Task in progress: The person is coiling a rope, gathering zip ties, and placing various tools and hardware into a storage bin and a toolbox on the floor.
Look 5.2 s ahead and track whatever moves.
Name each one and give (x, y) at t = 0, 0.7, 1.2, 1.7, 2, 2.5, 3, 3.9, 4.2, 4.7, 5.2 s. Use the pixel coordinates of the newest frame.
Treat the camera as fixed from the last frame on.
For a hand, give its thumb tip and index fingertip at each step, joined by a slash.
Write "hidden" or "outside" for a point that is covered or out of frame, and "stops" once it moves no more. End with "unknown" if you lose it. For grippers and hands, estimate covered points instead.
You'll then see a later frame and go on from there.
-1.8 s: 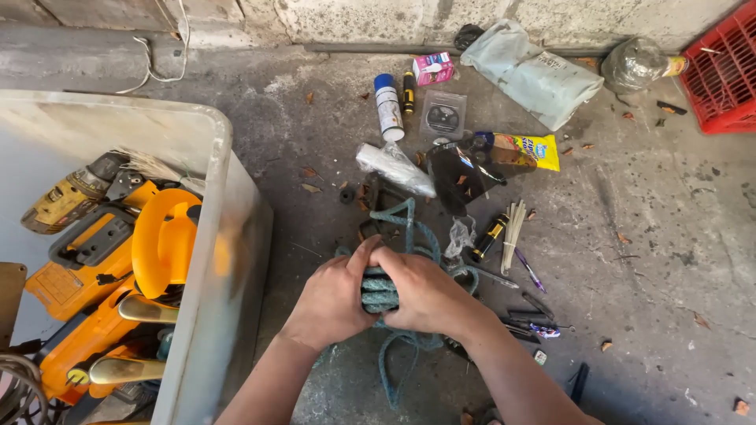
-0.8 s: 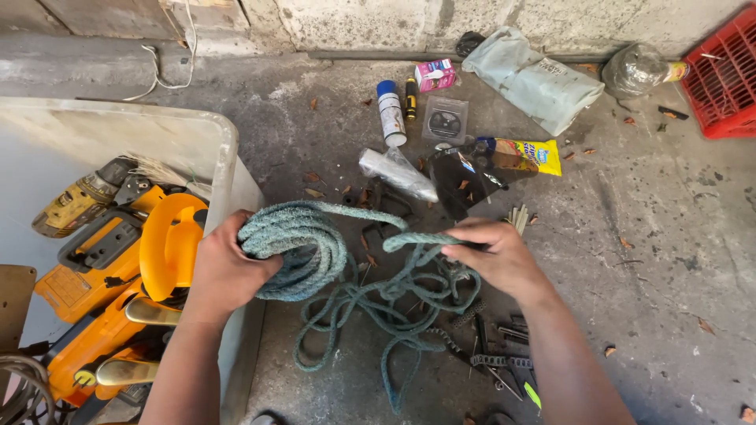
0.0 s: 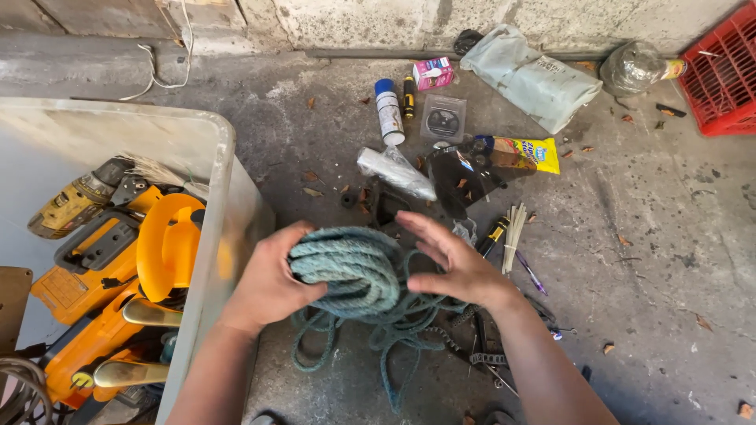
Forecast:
teal rope: (346, 272) (380, 284) (377, 263) (379, 278) (363, 275) (323, 275) (268, 236) (367, 302) (355, 273) (387, 263) (382, 278)
left hand: (328, 284)/(325, 249) (364, 302)/(376, 229) (354, 279)/(356, 238) (372, 301)/(378, 239) (332, 292)/(343, 256) (293, 283)/(306, 245) (252, 245)/(240, 209) (342, 318)/(363, 275) (331, 273)/(333, 239) (373, 287)/(355, 221) (377, 321)/(374, 226)
right hand: (402, 289)/(401, 214) (385, 306)/(370, 243) (394, 296)/(403, 209) (386, 290)/(378, 251) (428, 238)/(402, 239) (421, 271)/(405, 260) (490, 232)/(495, 220) (444, 221)/(412, 206) (435, 251)/(417, 278) (417, 263)/(413, 223) (402, 296)/(393, 243)

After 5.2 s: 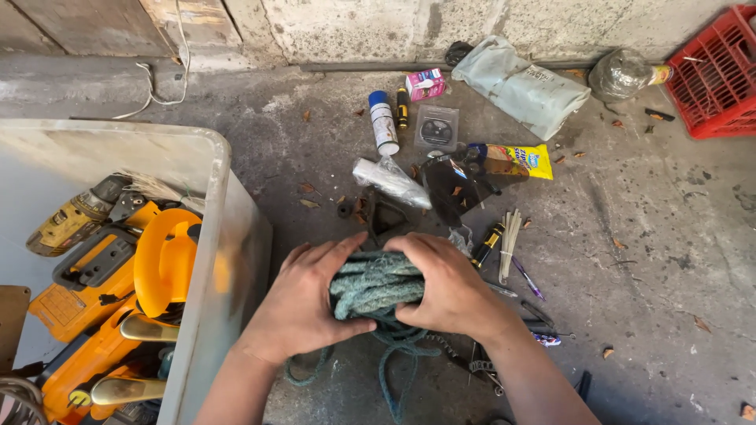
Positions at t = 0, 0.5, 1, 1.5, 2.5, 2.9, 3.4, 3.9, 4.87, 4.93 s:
teal rope: (377, 287) (376, 278) (367, 256) (364, 291) (370, 290) (357, 284) (335, 268) (310, 252) (203, 219) (207, 217)
left hand: (372, 330)/(367, 236) (364, 302)/(365, 265) (348, 293)/(328, 235) (378, 336)/(373, 240) (362, 316)/(376, 241) (320, 292)/(328, 248) (302, 281)/(304, 239) (287, 257)/(268, 223) unknown
right hand: (397, 304)/(387, 252) (399, 308)/(389, 236) (410, 265)/(404, 215) (383, 318)/(363, 260) (379, 318)/(362, 253) (426, 292)/(419, 284) (458, 238)/(447, 227) (491, 209)/(494, 203) (470, 260)/(472, 262) (473, 265)/(474, 268)

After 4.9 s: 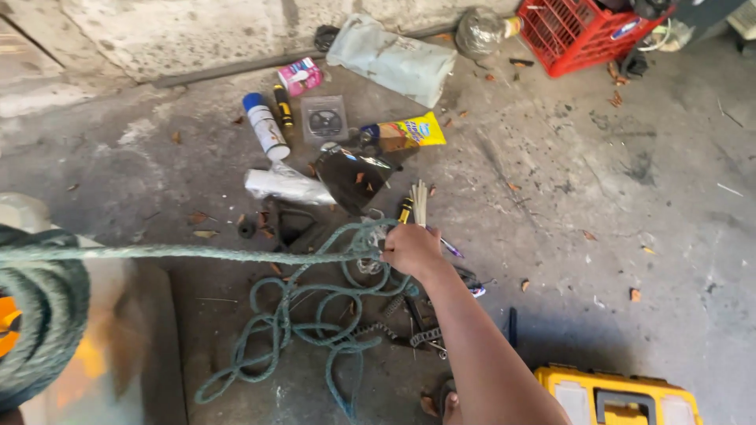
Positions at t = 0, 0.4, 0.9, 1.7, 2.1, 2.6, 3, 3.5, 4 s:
teal rope: (47, 305) (288, 294) (65, 287) (204, 339) (180, 366) (205, 331) (247, 316) (238, 347) (79, 330)
right hand: (384, 255)/(387, 257) (422, 240)/(426, 239) (366, 270)/(361, 255) (283, 275)/(279, 263) (243, 301)/(241, 295) (272, 284)/(265, 246) (295, 247)/(274, 241) (292, 249)/(238, 286) (312, 356)/(315, 357)

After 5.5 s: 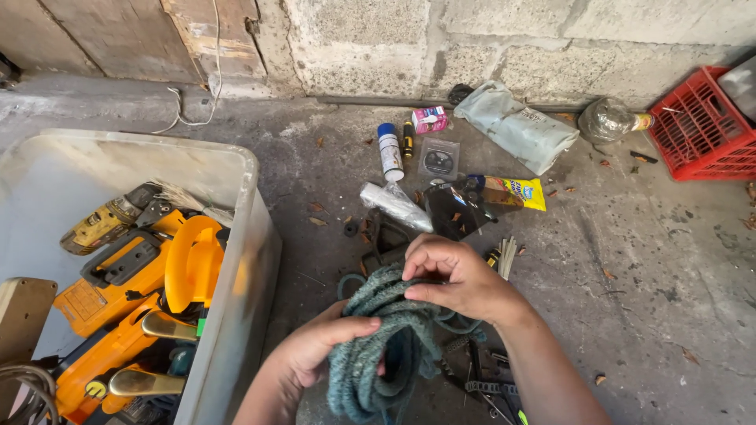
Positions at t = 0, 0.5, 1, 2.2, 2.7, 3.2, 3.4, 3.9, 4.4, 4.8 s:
teal rope: (380, 340) (344, 332) (300, 315) (290, 261) (331, 312) (318, 300) (305, 294) (349, 348) (302, 279) (253, 259)
left hand: (382, 326)/(395, 319) (321, 308)/(348, 317) (200, 286)/(274, 298) (340, 280)/(315, 254) (375, 346)/(346, 310) (339, 305)/(328, 275) (324, 299)/(300, 269) (344, 357)/(371, 323) (234, 276)/(266, 255) (196, 254)/(230, 235)
right hand: (406, 296)/(407, 283) (425, 254)/(421, 247) (423, 265)/(422, 270) (350, 327)/(350, 333) (380, 318)/(378, 311) (391, 297)/(415, 298) (403, 307)/(412, 307) (418, 247)/(430, 243) (383, 307)/(379, 297) (381, 365)/(368, 343)

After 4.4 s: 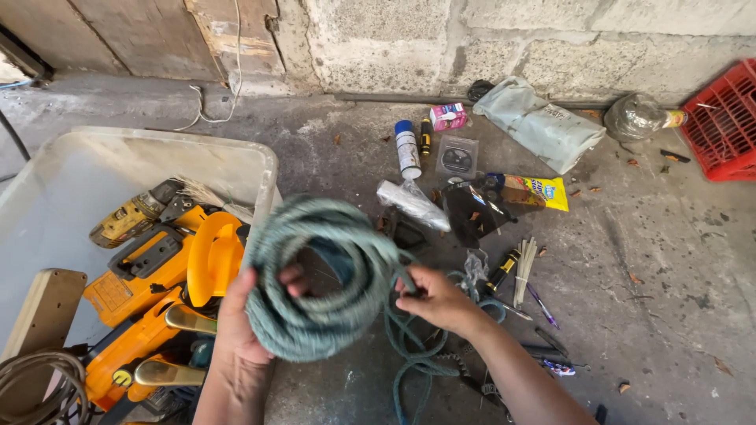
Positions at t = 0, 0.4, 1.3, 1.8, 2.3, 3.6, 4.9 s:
teal rope: (319, 277) (271, 256) (365, 300) (401, 347) (334, 303) (196, 242) (281, 254)
left hand: (253, 273)/(284, 253) (216, 251)/(249, 232) (398, 312)/(363, 272) (405, 350)/(397, 308) (259, 283)/(310, 284) (111, 287)/(178, 240) (302, 254)/(271, 238)
right hand: (399, 307)/(396, 296) (398, 365)/(384, 342) (404, 324)/(408, 316) (430, 305)/(430, 281) (413, 271)/(405, 271) (569, 236)/(575, 226) (384, 371)/(379, 357)

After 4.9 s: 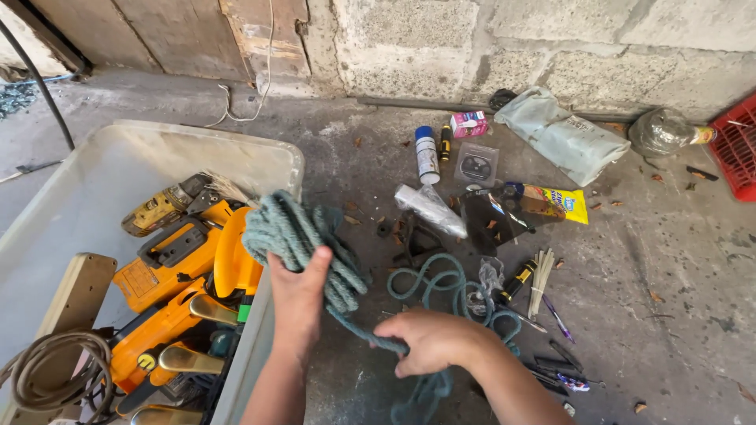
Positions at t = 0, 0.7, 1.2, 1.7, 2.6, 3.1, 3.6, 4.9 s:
teal rope: (305, 248) (387, 306) (406, 322) (376, 301) (326, 266) (357, 280) (329, 256) (359, 277)
left hand: (326, 249)/(296, 232) (423, 338)/(382, 279) (404, 328)/(395, 290) (351, 291)/(378, 266) (283, 256)/(315, 250) (319, 268)/(353, 268) (312, 265)/(311, 220) (400, 351)/(358, 261)
right hand: (399, 368)/(394, 354) (432, 302)/(426, 298) (441, 272)/(440, 253) (426, 300)/(421, 268) (446, 360)/(462, 371) (403, 301)/(417, 264) (380, 333)/(382, 335) (410, 344)/(402, 305)

